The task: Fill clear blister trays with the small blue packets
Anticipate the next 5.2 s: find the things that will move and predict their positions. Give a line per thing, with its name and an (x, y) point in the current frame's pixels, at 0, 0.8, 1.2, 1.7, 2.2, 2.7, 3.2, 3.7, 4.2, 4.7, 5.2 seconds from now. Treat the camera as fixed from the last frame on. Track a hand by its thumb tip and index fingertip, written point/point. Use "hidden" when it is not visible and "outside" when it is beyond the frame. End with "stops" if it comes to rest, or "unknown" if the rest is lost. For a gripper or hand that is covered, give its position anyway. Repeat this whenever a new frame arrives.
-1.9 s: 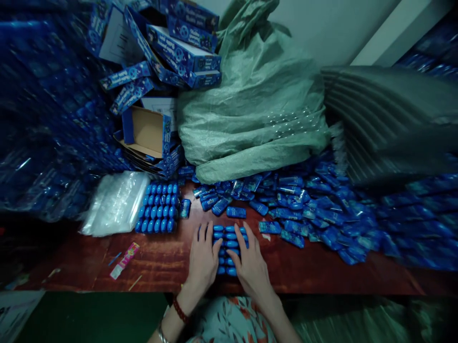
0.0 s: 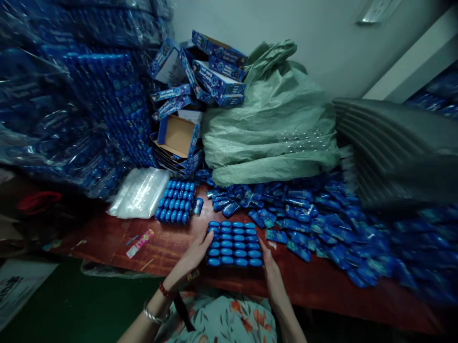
blister tray full of blue packets: (234, 244) (168, 197) (169, 196) stops
clear blister tray: hidden hidden hidden hidden hidden (410, 178) (252, 250) (253, 257) (253, 257) (246, 259) (244, 268)
small blue packet: hidden hidden hidden hidden hidden hidden hidden hidden (215, 226) (209, 252) (219, 258)
left hand: (212, 230)/(214, 224) (153, 212)/(148, 206) (153, 213)/(150, 208) (213, 237)/(215, 235) (219, 215)/(210, 203) (233, 228)/(228, 211) (215, 211)/(218, 206) (228, 216)/(234, 214) (216, 228)/(213, 223) (207, 258)/(208, 246) (214, 263)/(216, 255)
right hand: (266, 249)/(256, 237) (183, 172)/(180, 171) (232, 199)/(229, 195) (215, 215)/(212, 202) (363, 201)/(371, 191) (351, 216)/(348, 205) (245, 278)/(236, 259) (264, 222)/(264, 210) (255, 218)/(250, 209) (261, 251)/(257, 239) (255, 261)/(255, 255)

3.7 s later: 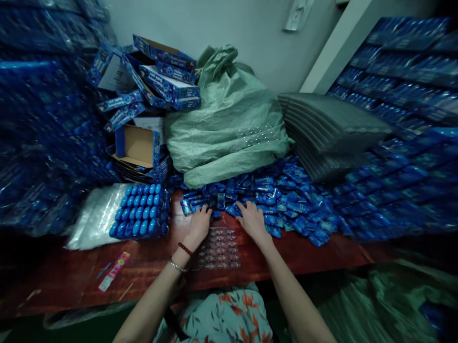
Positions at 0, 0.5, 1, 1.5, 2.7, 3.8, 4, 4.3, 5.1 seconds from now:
clear blister tray: (215, 248) (215, 248) (215, 255) (218, 264) (216, 271) (214, 265) (217, 261) stops
small blue packet: hidden (191, 228) (189, 249) (201, 252) hidden hidden hidden (202, 234) (202, 234)
small blue packet: hidden hidden (232, 237) (233, 246) (226, 248) (215, 237) (212, 235) stops
left hand: (206, 216)/(211, 213) (193, 232)/(191, 227) (189, 264)/(189, 252) (196, 267)/(198, 258) (198, 263)/(210, 254) (201, 246)/(211, 237) (207, 244)/(212, 228) (202, 212)/(201, 212) (196, 269)/(201, 257)
right hand: (239, 213)/(237, 203) (231, 212)/(226, 204) (238, 241)/(235, 231) (235, 253)/(236, 246) (230, 258)/(230, 247) (217, 240)/(212, 239) (218, 237)/(214, 227) (218, 208)/(220, 201) (235, 246)/(225, 241)

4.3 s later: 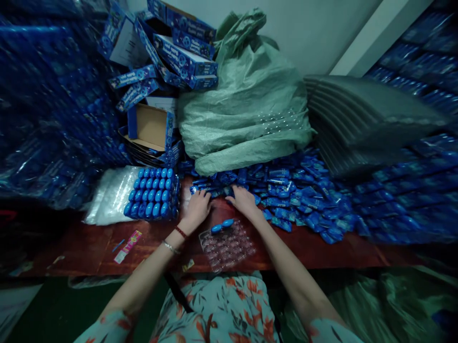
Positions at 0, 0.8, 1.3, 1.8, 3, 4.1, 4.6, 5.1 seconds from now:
clear blister tray: (227, 245) (226, 246) (220, 251) (218, 241) (219, 238) (223, 242) (224, 236) (222, 234)
small blue packet: hidden (215, 244) hidden hidden (221, 220) stops
small blue packet: hidden (235, 231) (232, 239) (222, 228) (232, 222) stops
small blue packet: hidden hidden hidden hidden (243, 204) (229, 234) (229, 231) (229, 227)
left hand: (212, 200)/(211, 199) (205, 253)/(210, 242) (211, 242)/(219, 239) (209, 238)/(217, 229) (204, 192)/(207, 190) (211, 242)/(219, 236) (214, 238)/(224, 232) (217, 234)/(224, 229)
right hand: (228, 196)/(230, 190) (245, 235)/(234, 229) (233, 246)/(226, 242) (233, 236)/(223, 230) (243, 205)/(243, 199) (243, 243)/(228, 236) (233, 236)/(224, 229) (234, 233)/(226, 225)

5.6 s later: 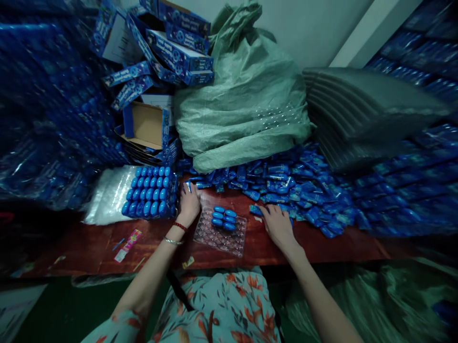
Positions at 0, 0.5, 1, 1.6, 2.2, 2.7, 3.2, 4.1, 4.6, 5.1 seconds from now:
small blue packet: (188, 188) (196, 192) (196, 227) (218, 232) (222, 227) stops
small blue packet: (256, 211) (246, 238) (236, 228) (233, 231) (234, 227) stops
small blue packet: hidden hidden hidden hidden hidden hidden (205, 196) (208, 239) (220, 239) (222, 239)
small blue packet: hidden hidden hidden hidden (253, 192) (248, 210) (263, 222) (235, 241) stops
left hand: (197, 192)/(193, 183) (196, 198)/(193, 182) (195, 230)/(190, 225) (213, 242)/(222, 238) (214, 209)/(220, 204) (217, 196)/(218, 194) (205, 202)/(203, 187) (200, 251)/(201, 245) (208, 251)/(220, 240) (210, 254)/(223, 245)
right hand: (267, 216)/(261, 206) (253, 244)/(248, 233) (245, 237)/(236, 228) (234, 240)/(225, 235) (254, 211)/(249, 202) (254, 217)/(251, 206) (267, 227)/(268, 221) (246, 249)/(233, 244) (242, 248)/(231, 246) (236, 249)/(228, 245)

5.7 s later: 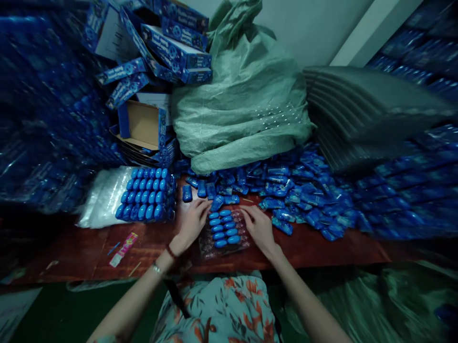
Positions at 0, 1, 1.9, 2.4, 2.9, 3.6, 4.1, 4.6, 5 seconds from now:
small blue packet: hidden (214, 256) (207, 253) (209, 256) (212, 248) (214, 245) stops
small blue packet: hidden (244, 249) (242, 252) (238, 252) (237, 253) (232, 245) (228, 245) stops
left hand: (210, 209)/(214, 202) (209, 261)/(212, 253) (203, 253)/(206, 242) (203, 265)/(205, 247) (204, 254)/(211, 242) (208, 253)/(215, 247) (208, 251)/(215, 247) (212, 256)/(220, 252) (216, 230)/(212, 210)
right hand: (243, 213)/(235, 208) (251, 252)/(246, 247) (247, 254)/(247, 249) (245, 256)/(244, 252) (245, 259)/(240, 249) (233, 250)/(225, 245) (233, 253)/(224, 245) (231, 256)/(226, 239) (224, 235)/(228, 214)

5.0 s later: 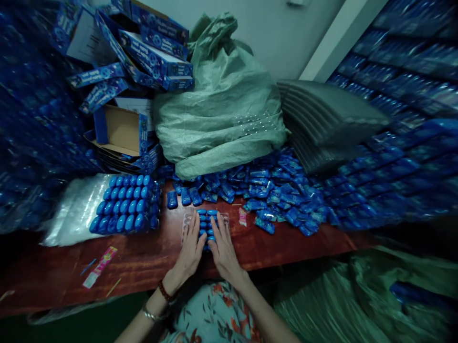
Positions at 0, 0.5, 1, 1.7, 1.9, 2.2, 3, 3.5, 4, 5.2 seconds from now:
small blue packet: hidden (184, 198) (176, 193) (184, 216) (190, 215) hidden hidden (195, 218) stops
small blue packet: hidden hidden (203, 196) (233, 206) (234, 215) (230, 216) stops
small blue packet: hidden hidden hidden hidden hidden hidden hidden hidden (191, 197) (193, 227)
small blue packet: hidden hidden hidden hidden hidden hidden hidden hidden (252, 223) (231, 227)
left hand: (203, 235)/(198, 215) (201, 231)/(198, 213) (190, 201)/(182, 190) (179, 220)/(181, 211) (185, 220)/(190, 211) (186, 222)/(195, 218) (193, 221)/(201, 219) (208, 198)/(207, 193) (186, 204)/(189, 197) (192, 230)/(199, 228)
right hand: (210, 240)/(214, 219) (215, 241)/(217, 220) (202, 198)/(204, 195) (234, 208)/(232, 203) (238, 217)/(237, 210) (236, 218)/(230, 216) (229, 217)/(219, 214) (227, 199)/(224, 192) (255, 224)/(250, 217) (242, 230)/(231, 229)

